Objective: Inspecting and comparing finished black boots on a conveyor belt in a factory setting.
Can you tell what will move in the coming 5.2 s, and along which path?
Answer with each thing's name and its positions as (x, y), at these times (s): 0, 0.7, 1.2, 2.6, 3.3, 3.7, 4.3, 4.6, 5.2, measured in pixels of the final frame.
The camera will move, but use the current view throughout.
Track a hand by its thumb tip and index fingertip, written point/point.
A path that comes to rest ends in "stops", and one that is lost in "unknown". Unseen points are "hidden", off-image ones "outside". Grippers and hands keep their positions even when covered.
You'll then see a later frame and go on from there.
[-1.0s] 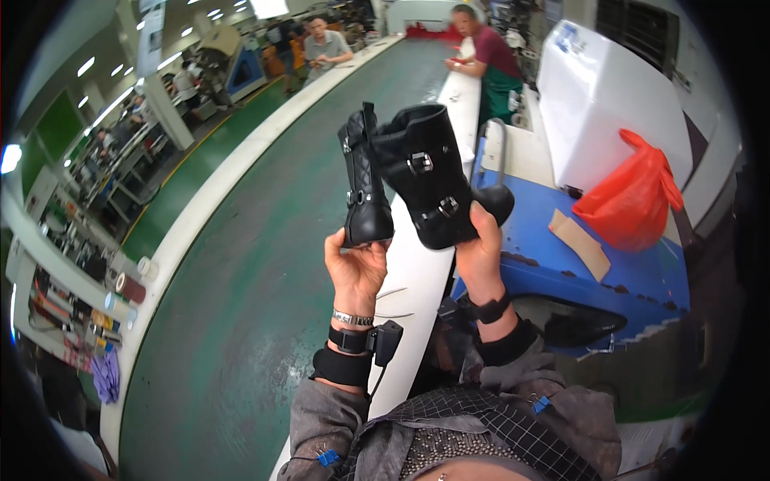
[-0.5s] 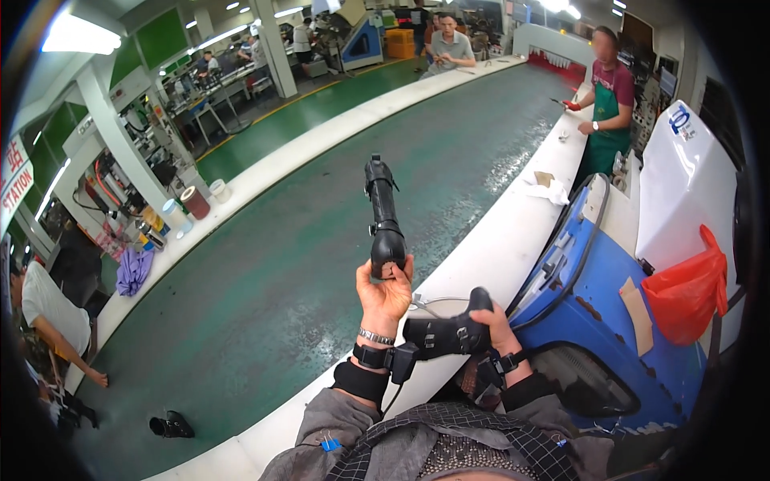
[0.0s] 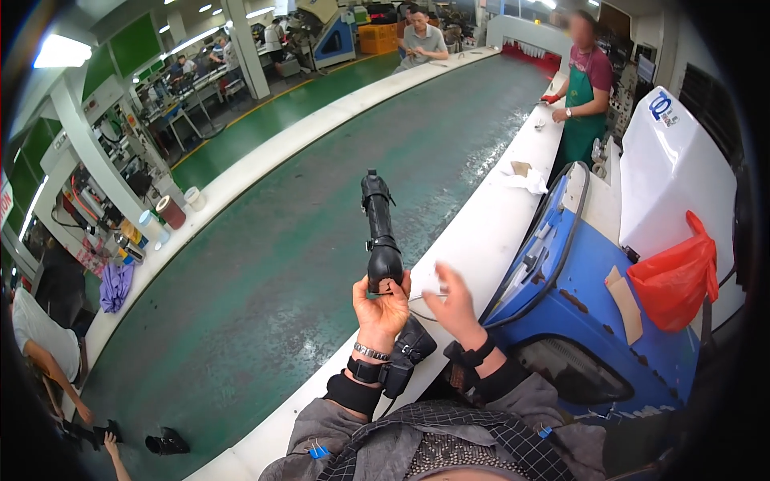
black buckled boot: (380, 234) (423, 233) (442, 230) (502, 157) (494, 165) hidden hidden hidden hidden
black buckled boot: (413, 342) (413, 342) (413, 342) (413, 342) (415, 336) (384, 315) (352, 321) (346, 311) (326, 322)
left hand: (365, 275)/(388, 267) (389, 272)/(412, 266) (431, 277)/(429, 280) (299, 388)/(298, 391) (418, 356)/(396, 349) (378, 342)/(375, 331) (350, 347)/(346, 329) (348, 349)/(340, 328) (343, 342)/(340, 344)
right hand: (427, 295)/(437, 267) (409, 290)/(432, 228) (438, 255)/(439, 241) (518, 146)/(511, 143) (515, 134)/(508, 130) (461, 179)/(455, 181) (367, 277)/(359, 275) (370, 308)/(353, 303) (364, 346)/(340, 326)

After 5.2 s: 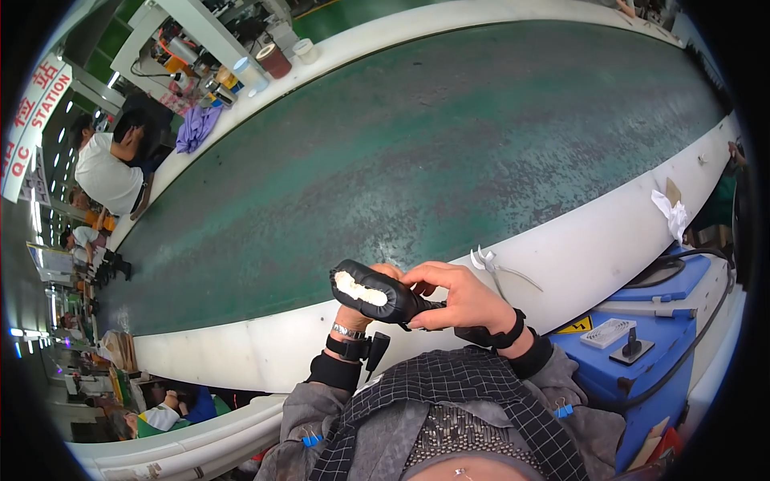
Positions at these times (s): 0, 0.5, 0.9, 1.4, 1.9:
black buckled boot: (379, 297) (374, 306) (374, 325) (374, 338) (383, 340)
left hand: (399, 295)/(395, 293) (392, 301)/(390, 295) (393, 317)/(393, 307) (399, 318)/(400, 298) (413, 331)/(416, 315)
right hand: (415, 325)/(403, 285) (418, 333)/(401, 294) (422, 343)/(403, 307) (390, 359)/(388, 302) (388, 350)/(391, 322)

